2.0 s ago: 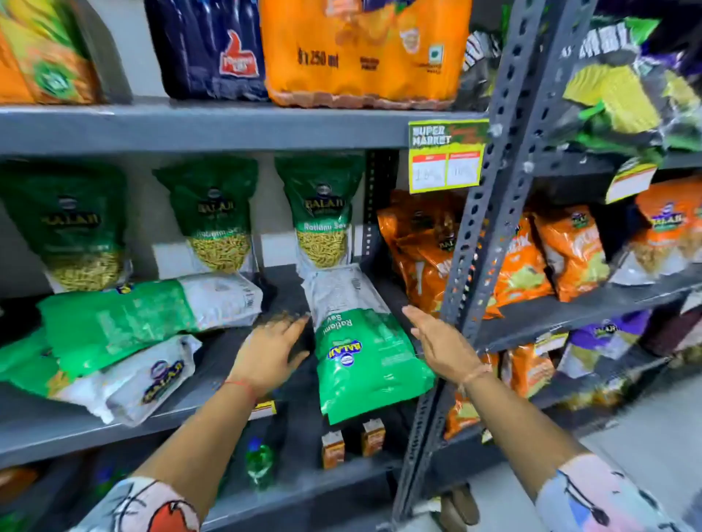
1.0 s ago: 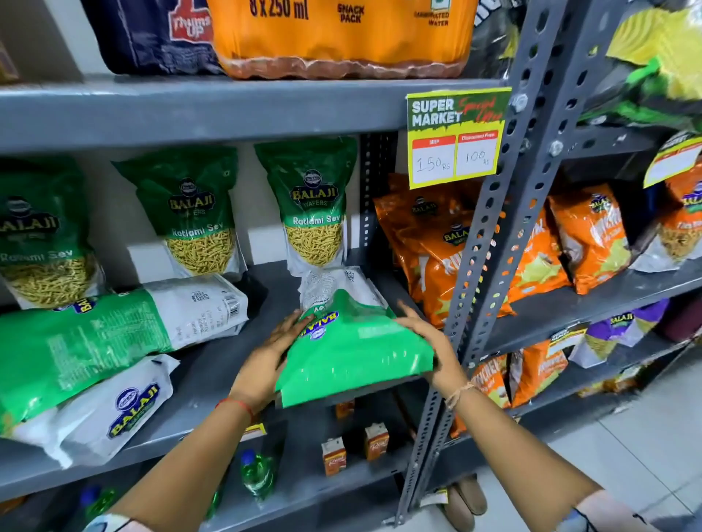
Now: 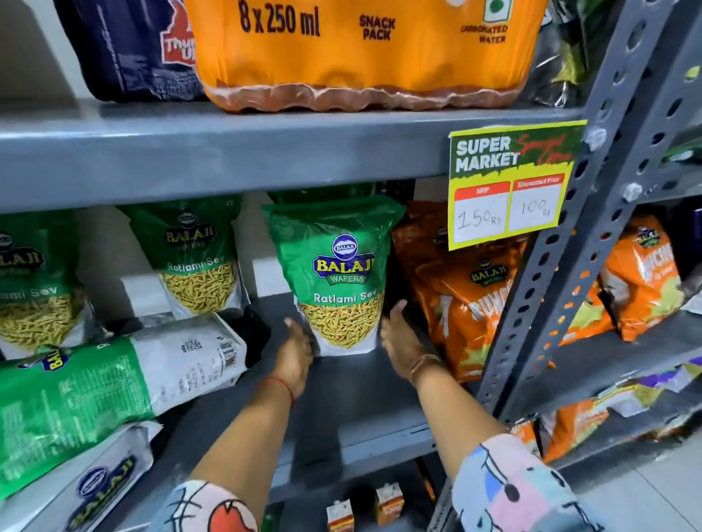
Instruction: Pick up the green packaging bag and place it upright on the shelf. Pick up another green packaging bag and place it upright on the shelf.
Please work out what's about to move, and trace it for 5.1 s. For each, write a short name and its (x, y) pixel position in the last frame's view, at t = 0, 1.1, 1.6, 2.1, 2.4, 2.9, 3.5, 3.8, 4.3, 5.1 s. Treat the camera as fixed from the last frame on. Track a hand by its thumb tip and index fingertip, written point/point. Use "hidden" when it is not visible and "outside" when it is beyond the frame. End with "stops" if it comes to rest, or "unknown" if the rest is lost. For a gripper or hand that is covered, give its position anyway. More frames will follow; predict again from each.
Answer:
green Balaji Ratlami Sev bag: (340, 274) hidden (372, 321) (386, 332) stops
green Balaji Ratlami Sev bag: (104, 389) (104, 389) (104, 389) (104, 389) (104, 389) (104, 389) (101, 368) (177, 305) (203, 305) (175, 339)

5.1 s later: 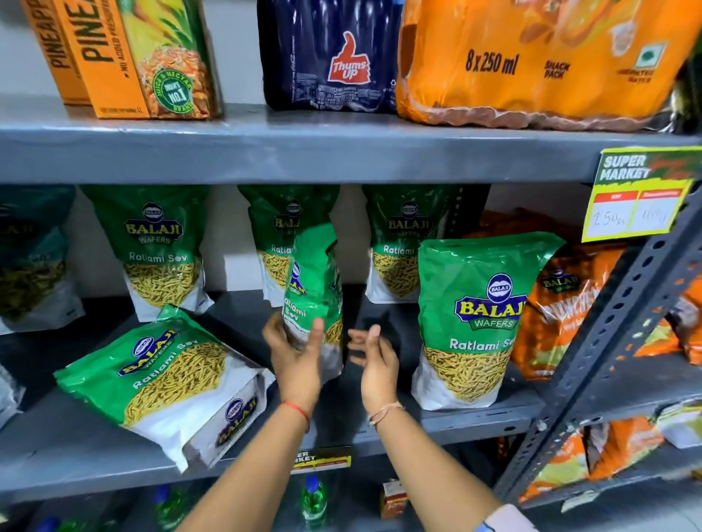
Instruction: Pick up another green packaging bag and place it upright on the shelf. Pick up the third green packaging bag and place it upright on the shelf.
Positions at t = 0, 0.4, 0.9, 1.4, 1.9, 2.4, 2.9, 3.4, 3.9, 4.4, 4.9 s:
green Balaji Ratlami Sev bag: (313, 302) (323, 289) (310, 276) (323, 300) (335, 326) stops
green Balaji Ratlami Sev bag: (170, 384) (170, 384) (170, 384) (170, 384) (170, 384) (170, 384) (170, 384) (167, 371) (181, 297) (196, 304) (187, 337)
left hand: (326, 314)/(289, 312) (303, 326)/(294, 304) (285, 311)/(292, 308) (283, 323)/(300, 321) (291, 351)/(315, 352) (282, 378)/(294, 365) (119, 409)/(139, 430) (177, 408)/(174, 397) (163, 365)/(152, 321) (170, 378)/(168, 374) (160, 414)/(150, 413)
right hand: (373, 328)/(348, 332) (379, 301)/(368, 307) (401, 279)/(374, 296) (373, 322)/(377, 318) (377, 357)/(376, 363) (387, 379)/(383, 368) (182, 332)/(198, 326) (183, 338)/(216, 340) (213, 320)/(228, 302) (214, 368)/(230, 342) (209, 403)/(235, 368)

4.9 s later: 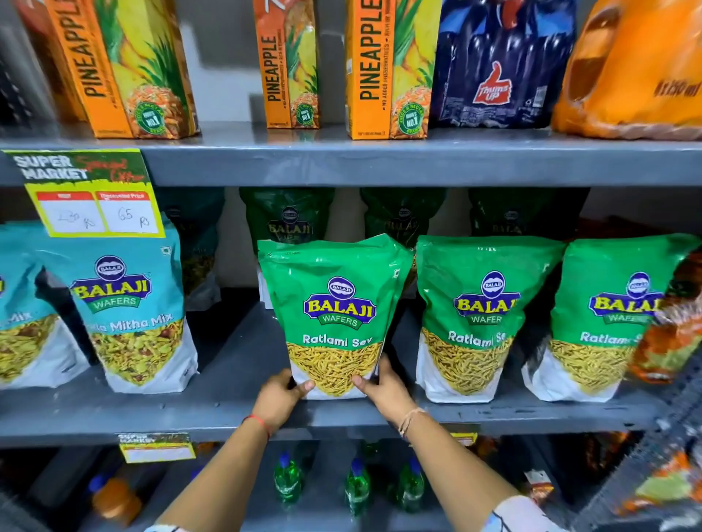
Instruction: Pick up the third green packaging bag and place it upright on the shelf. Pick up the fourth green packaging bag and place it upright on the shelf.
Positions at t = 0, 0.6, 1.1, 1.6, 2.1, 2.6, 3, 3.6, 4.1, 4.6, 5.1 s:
green Balaji Ratlami Sev bag: (475, 316) (475, 316) (475, 316) (475, 316) (475, 316) (475, 316) (475, 316) (459, 314) (418, 312) stops
green Balaji Ratlami Sev bag: (335, 318) (331, 317) (258, 316) (257, 315) (259, 314) (263, 315) (242, 318) stops
left hand: (312, 382)/(303, 381) (311, 397)/(300, 362) (242, 395)/(228, 365) (204, 327)/(210, 317) (200, 327)/(215, 323) (244, 394)/(232, 374) (337, 395)/(333, 403) (444, 385)/(414, 348) (397, 383)/(380, 345) (359, 306)/(358, 300) (367, 315)/(378, 309)
right hand: (349, 376)/(363, 350) (355, 388)/(355, 369) (284, 388)/(291, 370) (310, 301)/(307, 295) (309, 315)/(309, 300) (300, 381)/(310, 358) (470, 413)/(471, 407) (463, 385)/(468, 348) (428, 386)/(435, 345) (463, 299)/(466, 298) (456, 323)/(453, 307)

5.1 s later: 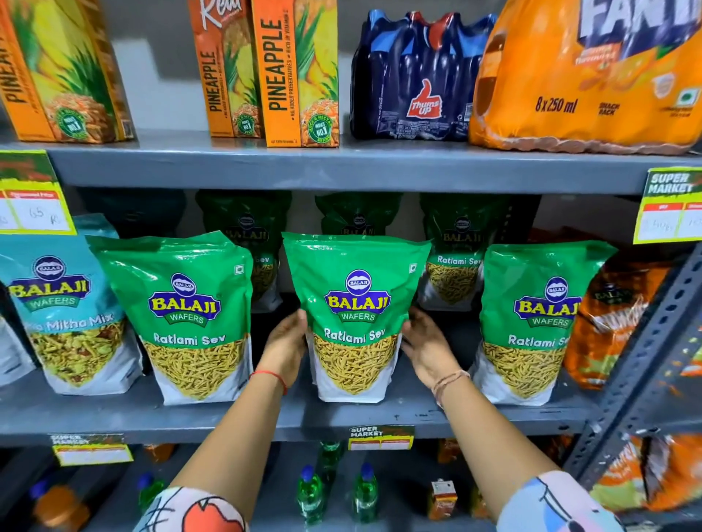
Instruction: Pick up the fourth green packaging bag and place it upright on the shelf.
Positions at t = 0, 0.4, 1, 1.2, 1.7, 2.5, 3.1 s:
green Balaji Ratlami Sev bag: (534, 321) (534, 321) (534, 321) (534, 321) (497, 320) stops
left hand: (308, 318)/(320, 312) (336, 399)/(322, 369) (388, 399)/(377, 425) (471, 392)/(453, 367) (479, 397)/(457, 357) (449, 332)/(449, 324) (438, 328)/(440, 323)
right hand: (396, 326)/(396, 311) (371, 390)/(377, 364) (548, 405)/(545, 395) (537, 394)/(566, 357) (510, 394)/(515, 361) (548, 280)/(556, 273) (559, 276)/(563, 278)

